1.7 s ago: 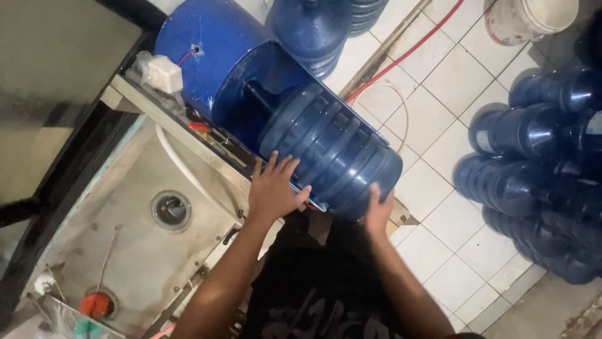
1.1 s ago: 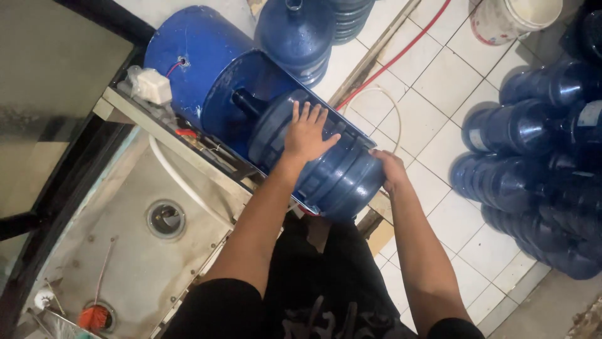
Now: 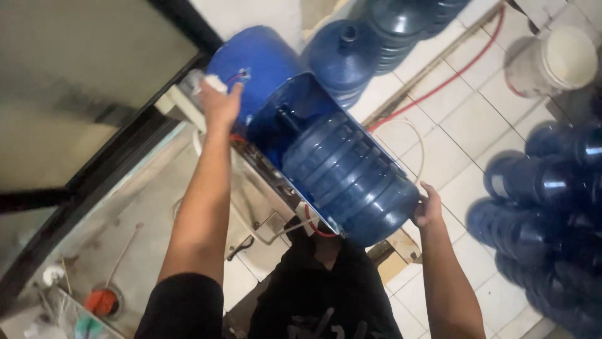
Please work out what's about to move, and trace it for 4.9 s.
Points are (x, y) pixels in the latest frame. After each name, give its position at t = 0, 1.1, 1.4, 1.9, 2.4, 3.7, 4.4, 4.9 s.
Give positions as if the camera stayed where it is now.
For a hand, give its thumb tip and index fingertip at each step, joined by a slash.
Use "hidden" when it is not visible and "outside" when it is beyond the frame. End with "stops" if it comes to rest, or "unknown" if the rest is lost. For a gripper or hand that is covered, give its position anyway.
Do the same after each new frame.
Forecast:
large blue water jug: (348, 179) (385, 237) (465, 320) outside outside (520, 213) (515, 229) (543, 275)
left hand: (240, 85)/(201, 78) (372, 185)/(340, 176) (445, 252)/(410, 229) (489, 234)/(478, 236) (481, 197)/(488, 203) (450, 183)/(458, 182) (445, 182)/(454, 185) (453, 176)/(462, 183)
right hand: (422, 184)/(408, 189) (424, 242)/(409, 234) outside outside outside outside outside/(578, 239) outside/(585, 268)

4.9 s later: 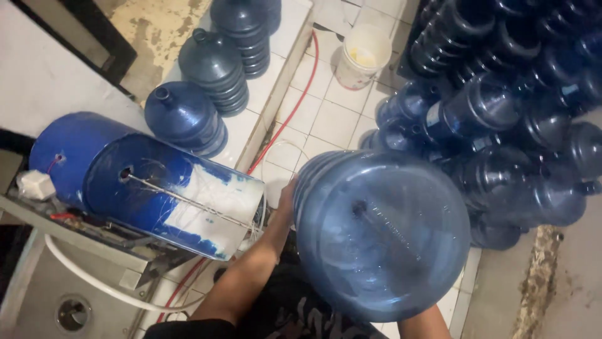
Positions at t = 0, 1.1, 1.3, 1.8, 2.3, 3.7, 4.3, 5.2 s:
large blue water jug: (378, 231) outside outside outside (18, 202) outside outside outside
left hand: (296, 171)/(312, 175) outside outside outside outside/(5, 262) outside outside outside
right hand: (415, 229)/(397, 213) outside outside outside (66, 190)/(70, 181) outside outside (102, 133)/(126, 128)

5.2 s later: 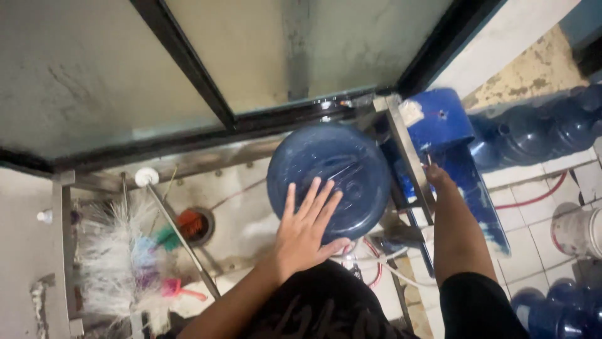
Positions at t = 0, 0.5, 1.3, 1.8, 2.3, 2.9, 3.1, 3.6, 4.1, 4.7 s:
large blue water jug: (329, 182) (320, 194) (342, 195) (324, 169) (321, 162) (331, 212) (319, 203) (315, 215) (351, 194) (332, 215)
left hand: (348, 242)/(339, 197) (314, 192)/(298, 147) (372, 284)/(373, 267) (324, 151)/(300, 111) (323, 141)/(298, 101) (414, 243)/(394, 225) (382, 305)/(369, 278) (383, 230)/(378, 188) (396, 294)/(369, 275) (270, 208)/(271, 181)
right hand: (424, 159)/(433, 167) (367, 211)/(379, 176) (360, 168)/(364, 130) (364, 171)/(371, 138) (366, 156)/(368, 129) (423, 245)/(438, 235) (407, 193)/(412, 172) (422, 198)/(418, 195) (427, 155)/(423, 161) (410, 187)/(382, 174)

